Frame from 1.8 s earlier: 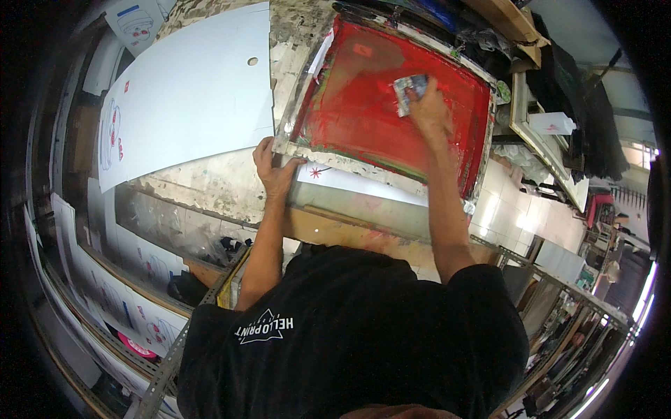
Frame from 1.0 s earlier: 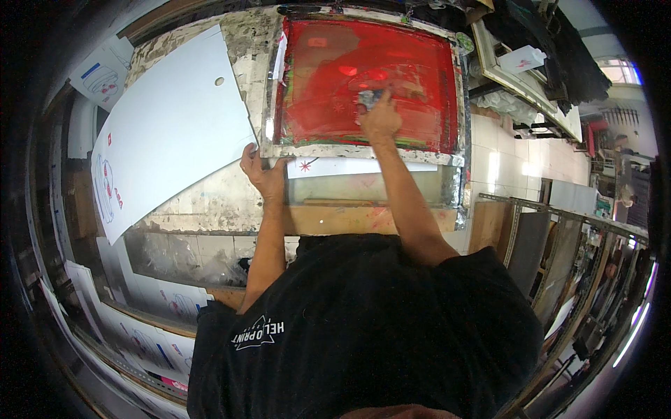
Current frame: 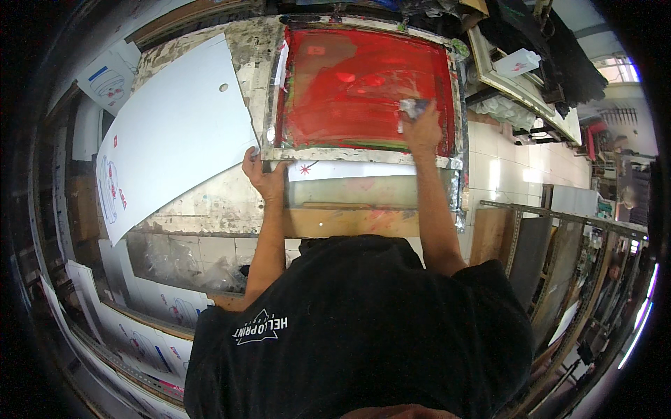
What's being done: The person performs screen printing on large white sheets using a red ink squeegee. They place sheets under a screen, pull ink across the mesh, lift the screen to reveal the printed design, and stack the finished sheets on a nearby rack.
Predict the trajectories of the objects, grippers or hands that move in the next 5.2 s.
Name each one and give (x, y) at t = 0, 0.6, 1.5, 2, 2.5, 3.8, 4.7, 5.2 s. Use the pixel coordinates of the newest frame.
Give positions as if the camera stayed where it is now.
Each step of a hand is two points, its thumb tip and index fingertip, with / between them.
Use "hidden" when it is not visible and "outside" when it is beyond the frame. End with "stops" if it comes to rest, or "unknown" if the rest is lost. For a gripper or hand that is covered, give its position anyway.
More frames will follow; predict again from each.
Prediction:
red-inked printing screen frame: (365, 90) (367, 91) (373, 90) (384, 58) (384, 54) (367, 91) stops
small ink-stained squeegee: (413, 108) (381, 103) (450, 124) (499, 71) (499, 65) (319, 107) (444, 120) (450, 88)
paper with red streaks and 'ORE HAN' lettering: (351, 171) (351, 171) (351, 171) (351, 171) (369, 114) hidden hidden hidden
left hand: (285, 162)/(265, 151) (288, 162)/(267, 152) (281, 153)/(260, 146) (284, 112)/(252, 102) (356, 158)/(347, 130) (299, 161)/(262, 146) stops
right hand: (404, 115)/(437, 99) (372, 115)/(398, 94) (447, 130)/(466, 119) (494, 74)/(515, 69) (494, 68)/(516, 64) (317, 121)/(340, 89) (436, 128)/(462, 114) (446, 94)/(464, 83)

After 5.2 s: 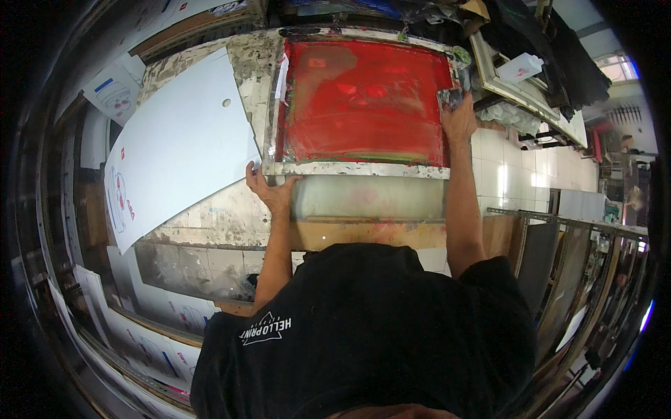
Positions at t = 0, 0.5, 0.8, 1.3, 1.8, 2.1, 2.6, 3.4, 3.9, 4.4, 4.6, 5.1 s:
red-inked printing screen frame: (365, 103) (363, 103) (362, 108) (367, 116) (385, 116) (370, 83) (397, 69) (389, 51) (376, 55) (374, 55) (357, 54) (390, 97)
small ink-stained squeegee: (451, 98) (418, 48) (413, 43) (422, 52) (422, 52) hidden hidden hidden hidden hidden hidden hidden
left hand: (300, 175)/(262, 163) (299, 179)/(259, 167) (289, 181)/(254, 171) (278, 177)/(255, 170) (282, 151)/(258, 146) (282, 109)/(235, 105) (279, 85)/(235, 71) (268, 89)/(232, 87) (267, 101)/(222, 95) (267, 90)/(224, 87) (263, 87)/(229, 82) (275, 102)/(238, 91)
right hand: (447, 104)/(465, 93) (422, 52)/(425, 34) (417, 48)/(427, 27) (484, 125)/(505, 114) (419, 287)/(437, 287) (385, 294)/(402, 293) (371, 294)/(386, 293) (338, 220)/(346, 209) (338, 209)/(348, 200) (404, 261)/(416, 263) (425, 245)/(444, 250) (436, 129)/(484, 107)

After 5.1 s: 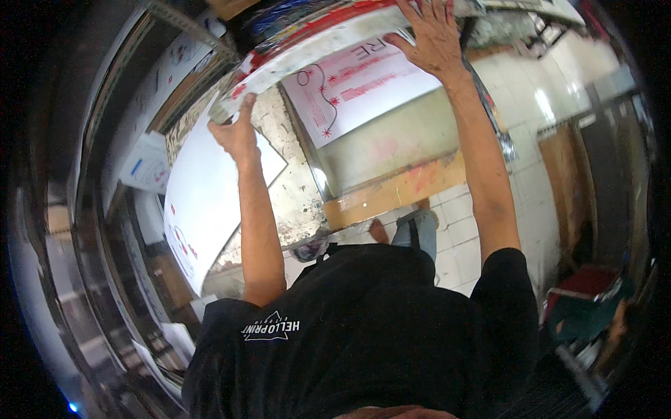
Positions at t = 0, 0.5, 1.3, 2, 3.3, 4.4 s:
red-inked printing screen frame: (330, 37) (310, 27) outside hidden hidden hidden
left hand: (252, 96)/(224, 104) (242, 103)/(207, 123) (364, 246)/(366, 252) (347, 196)/(334, 191) (312, 239)/(309, 243) (295, 242)/(292, 242)
right hand: (390, 37)/outside (374, 14)/outside outside unknown

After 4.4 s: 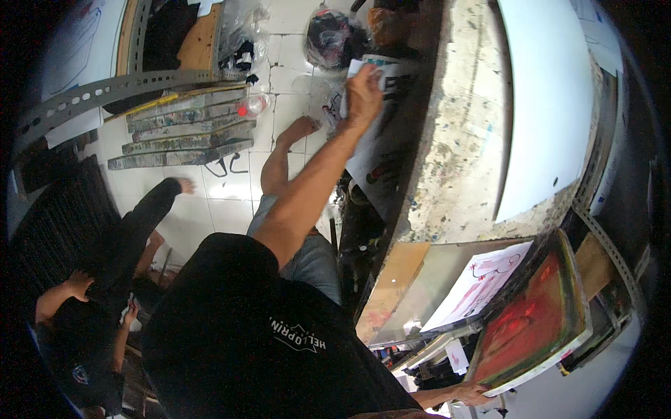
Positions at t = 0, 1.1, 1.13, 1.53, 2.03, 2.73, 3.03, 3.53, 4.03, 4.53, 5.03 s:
red-inked printing screen frame: hidden (531, 350) (534, 350) (532, 354) (527, 348) (497, 309) (488, 282) (486, 281) (486, 291) (485, 291) (482, 287)
small ink-stained squeegee: hidden hidden hidden hidden hidden (512, 341) (503, 317) (495, 320) (497, 296) (488, 295) (452, 333)
paper with black 'PRATAMA' print: (386, 96) outside outside (460, 313) (468, 290) (463, 306) stops
left hand: (374, 76)/(378, 70) (536, 403)/(544, 395) (545, 405)/(555, 395) (540, 226)/(539, 224) (531, 230)/(530, 227) (470, 236)/(503, 214) (459, 241)/(492, 209) (454, 237)/(492, 218) (458, 239)/(492, 217) (459, 241)/(489, 217) (459, 234)/(491, 218)

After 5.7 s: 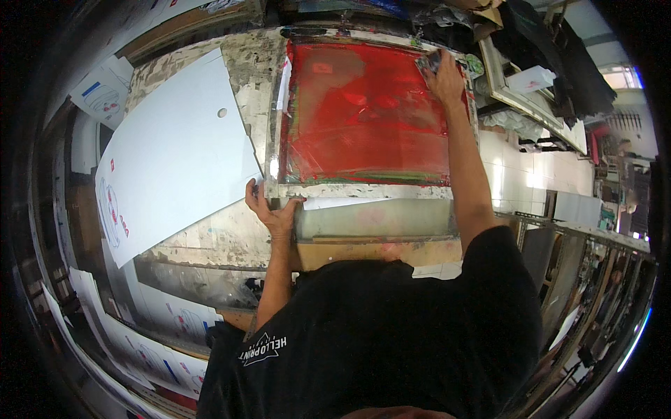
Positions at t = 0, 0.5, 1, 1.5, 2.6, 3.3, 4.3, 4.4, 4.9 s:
red-inked printing screen frame: (369, 113) (370, 115) (384, 117) (411, 97) (417, 90) (388, 64) (399, 51) (399, 49) (412, 41)
small ink-stained squeegee: (429, 64) (397, 41) (427, 49) (427, 49) hidden hidden hidden hidden hidden
paper with red streaks and 'ORE HAN' lettering: (391, 101) (391, 101) (391, 101) (391, 101) (369, 121) (233, 308) hidden hidden hidden
paper with black 'PRATAMA' print: (338, 203) (338, 203) (338, 203) (338, 203) (373, 189) (274, 324) hidden hidden hidden
large white sheet with cartoon print: (173, 155) (173, 155) (173, 155) (173, 155) (173, 155) (173, 155) (161, 164) (161, 160) (211, 198)
left hand: (302, 197)/(266, 180) (297, 198)/(262, 185) (282, 187)/(254, 174) (272, 123)/(243, 117) (299, 205)/(292, 196) (303, 350)/(294, 348) (183, 205)/(185, 201) (184, 202)/(182, 201) (231, 264)/(222, 254)
right hand: (427, 68)/(442, 49) (392, 47)/(401, 15) (454, 174)/(460, 129) (487, 150)/(513, 117) (490, 132)/(513, 98) (502, 115)/(516, 85) (506, 113)/(517, 85) (506, 112)/(518, 82) (513, 94)/(523, 65)

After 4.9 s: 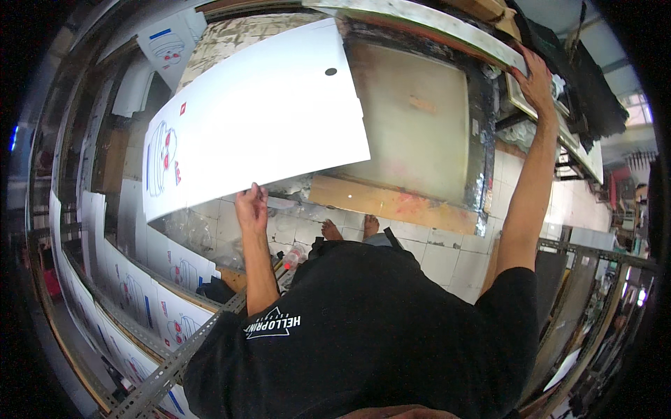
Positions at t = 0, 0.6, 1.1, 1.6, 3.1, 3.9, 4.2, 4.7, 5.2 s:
red-inked printing screen frame: (435, 25) (479, 51) hidden hidden (490, 61) (496, 60) (439, 50) (412, 76) (399, 82)
large white sheet with cartoon print: (257, 117) (299, 173) (347, 195) (360, 185) (356, 179) (355, 171) (356, 169) (349, 175) (349, 175)
left hand: (253, 186)/(247, 177) (316, 259)/(308, 248) (365, 278)/(361, 272) (379, 266)/(376, 260) (371, 270)/(362, 270) (388, 160)/(383, 131) (386, 152)/(381, 124) (333, 105)/(315, 87) (336, 131)/(310, 110)
right hand: (513, 66)/(517, 43) (516, 55)/(522, 29) (504, 49)/(510, 25) (502, 46)/(510, 26) (507, 63)/(513, 39) (511, 78)/(515, 51) (507, 86)/(514, 63) (472, 141)/(480, 115) (436, 46)/(437, 27)

